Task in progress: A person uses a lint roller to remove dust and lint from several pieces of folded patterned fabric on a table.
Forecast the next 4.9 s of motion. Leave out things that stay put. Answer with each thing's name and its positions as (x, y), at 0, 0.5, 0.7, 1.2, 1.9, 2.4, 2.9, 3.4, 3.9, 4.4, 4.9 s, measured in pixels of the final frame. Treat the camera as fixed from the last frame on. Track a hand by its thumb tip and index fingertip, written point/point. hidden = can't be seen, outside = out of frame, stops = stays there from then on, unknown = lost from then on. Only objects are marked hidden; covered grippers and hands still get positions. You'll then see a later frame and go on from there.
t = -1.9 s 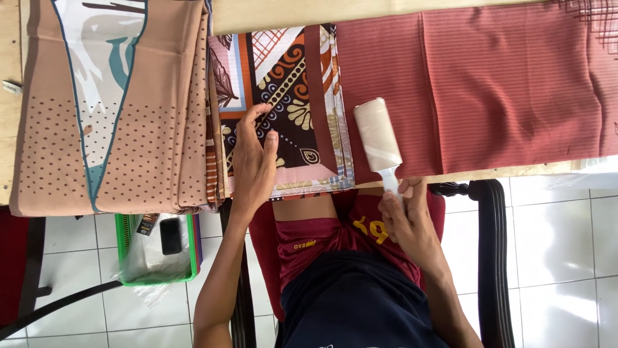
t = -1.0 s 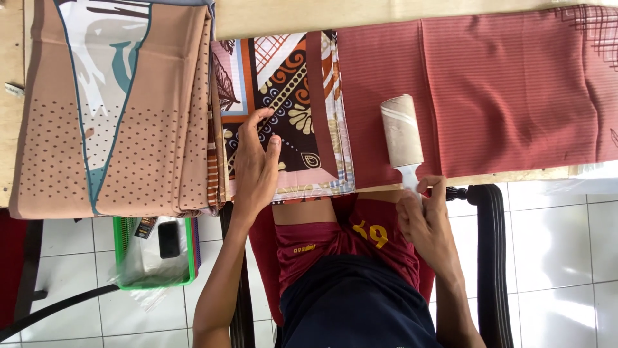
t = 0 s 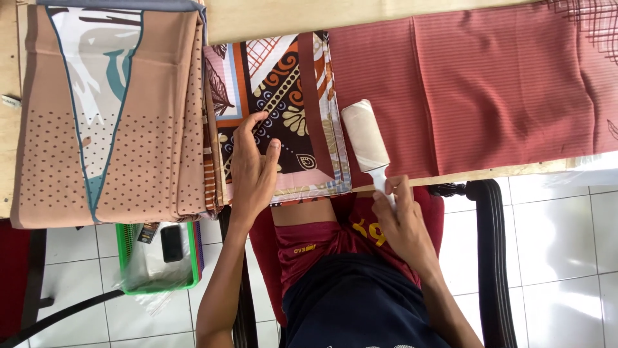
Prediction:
white lint roller: (368, 145) (412, 141) (419, 135) (444, 125) (456, 120) (402, 145) (435, 138) (401, 110) (289, 57) (371, 24) (353, 68)
left hand: (277, 140)/(265, 114) (284, 149)/(274, 120) (342, 175)/(347, 166) (374, 182)/(372, 161) (388, 217)/(383, 216) (372, 190)/(362, 151) (365, 186)/(357, 142) (354, 212)/(351, 162) (350, 218)/(351, 162) (333, 157)/(326, 102) (341, 88)/(324, 50)
right hand: (379, 200)/(380, 197) (422, 199)/(424, 195) (425, 193)/(428, 190) (446, 180)/(449, 179) (458, 175)/(463, 172) (412, 204)/(419, 200) (442, 191)/(446, 194) (418, 166)/(422, 145) (338, 66)/(327, 49) (385, 93)/(385, 67) (367, 121)/(361, 118)

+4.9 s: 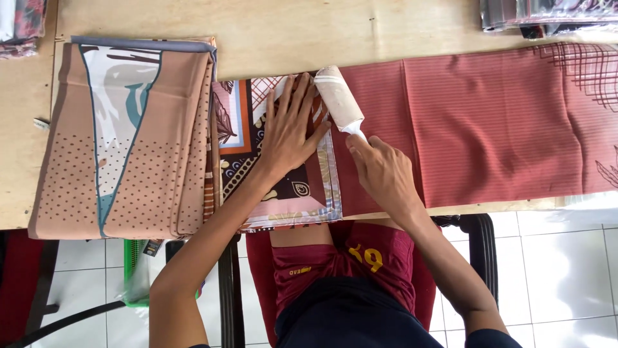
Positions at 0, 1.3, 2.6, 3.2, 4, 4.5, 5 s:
white lint roller: (342, 104) (426, 109) (377, 165) (377, 181) (403, 183) (412, 166) (299, 175)
left hand: (331, 122)/(316, 88) (333, 122)/(324, 83) (327, 115)/(326, 80) (327, 115)/(325, 81) (326, 114)/(324, 81) (299, 99)/(298, 69) (290, 97)/(301, 87)
right hand: (355, 152)/(349, 149) (419, 158)/(412, 154) (381, 217)/(388, 205) (387, 232)/(395, 222) (406, 235)/(417, 227) (423, 222)/(437, 206) (343, 178)/(335, 159)

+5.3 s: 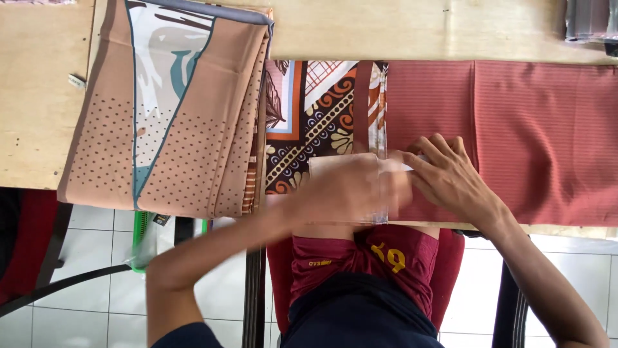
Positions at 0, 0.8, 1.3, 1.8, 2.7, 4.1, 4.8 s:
white lint roller: (350, 164) (350, 58) (297, 131) (287, 54) (228, 117) outside outside
red scarf with patterned ends: (467, 141) (467, 141) (467, 141) (467, 141) (461, 140) (502, 149) (561, 151)
left hand: (384, 178)/(396, 176) (373, 269)/(407, 225) (341, 242)/(359, 183) (339, 249)/(358, 188) (272, 211)/(256, 216) (322, 211)/(341, 217) (476, 220)/(502, 216)
right hand: (407, 175)/(398, 159) (393, 71)/(395, 57) (346, 130)/(336, 114) (335, 61)/(331, 48) (274, 100)/(260, 90) outside (494, 8)/(484, 8)

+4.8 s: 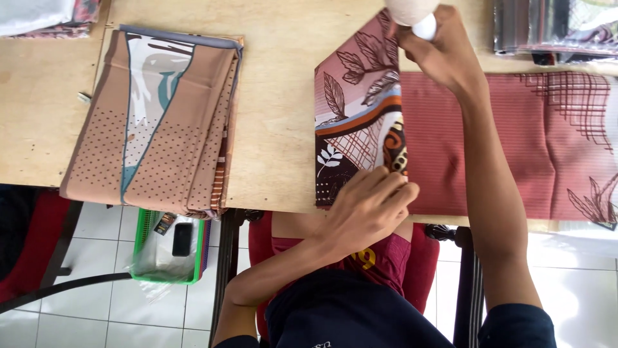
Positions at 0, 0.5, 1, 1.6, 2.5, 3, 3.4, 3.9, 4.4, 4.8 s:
white lint roller: (413, 12) (410, 37) (404, 53) (385, 84) (351, 98) (349, 84) (427, 154) (427, 80) (408, 88) (409, 95)
left hand: (398, 199)/(410, 191) (421, 193)/(441, 189) (421, 208)/(434, 202) (424, 234)/(446, 204) (392, 244)/(421, 201) (373, 238)/(401, 202) (410, 249)/(446, 215) (398, 258)/(440, 223) (368, 122)/(376, 84) (373, 121)/(363, 82)
right hand: (398, 37)/(391, 38) (428, 84)/(421, 86) (430, 92)/(430, 100) (418, 109)/(418, 93) (387, 113)/(390, 102) (380, 96)/(379, 81) (465, 169)/(460, 154) (454, 90)/(459, 79) (425, 145)/(411, 129) (414, 139)/(403, 142)

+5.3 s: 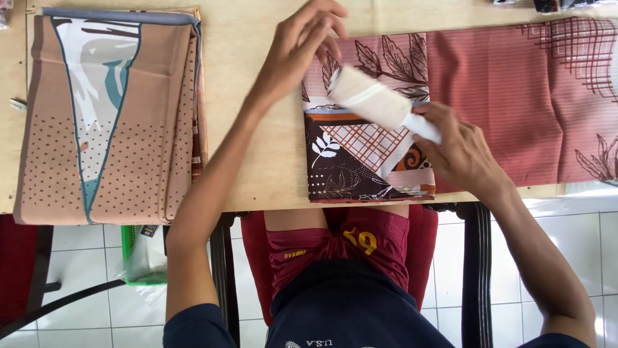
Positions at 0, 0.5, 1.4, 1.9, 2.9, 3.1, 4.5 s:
white lint roller: (379, 102) (333, 183) (339, 132) (327, 214) (379, 177) (413, 177) (394, 175)
left hand: (333, 22)/(346, 20) (353, 91)/(368, 72) (354, 89)/(369, 69) (355, 94)/(368, 74) (358, 176)/(347, 135) (359, 175)/(350, 136) (346, 172)/(351, 141)
right hand: (415, 138)/(426, 112) (375, 192)/(365, 175) (379, 152)/(375, 132) (378, 214)/(361, 201) (370, 222)/(359, 218) (406, 223)/(392, 221) (392, 221)/(381, 221)

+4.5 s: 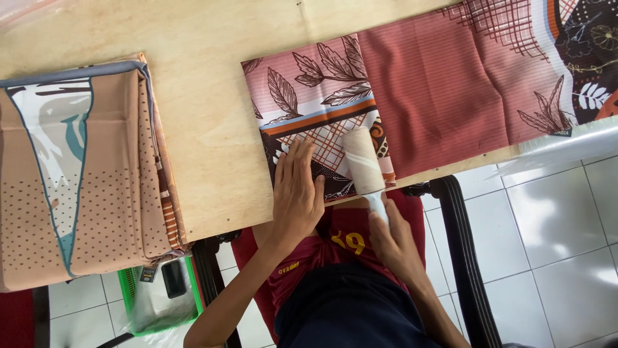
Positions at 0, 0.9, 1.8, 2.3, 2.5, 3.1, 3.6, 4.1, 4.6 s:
white lint roller: (365, 170) (453, 143) (373, 82) (353, 64) (352, 50) (351, 41) (231, 71) (220, 56) (176, 57)
red scarf with patterned ends: (435, 92) (435, 92) (435, 92) (435, 92) (435, 92) (435, 92) (435, 92) (415, 97) (385, 103)
left hand: (318, 176)/(315, 146) (393, 192)/(396, 175) (397, 210)/(421, 169) (395, 231)/(426, 176) (398, 230)/(427, 174) (400, 231)/(427, 176) (283, 175)/(266, 172) (293, 167)/(285, 180) (251, 170)/(247, 183)
right hand: (372, 214)/(363, 216) (435, 191)/(425, 184) (406, 105)/(403, 92) (387, 69)/(385, 55) (384, 52)/(381, 39) (384, 44)/(381, 35) (263, 68)/(256, 64) (265, 67)/(265, 64) (230, 66)/(227, 62)

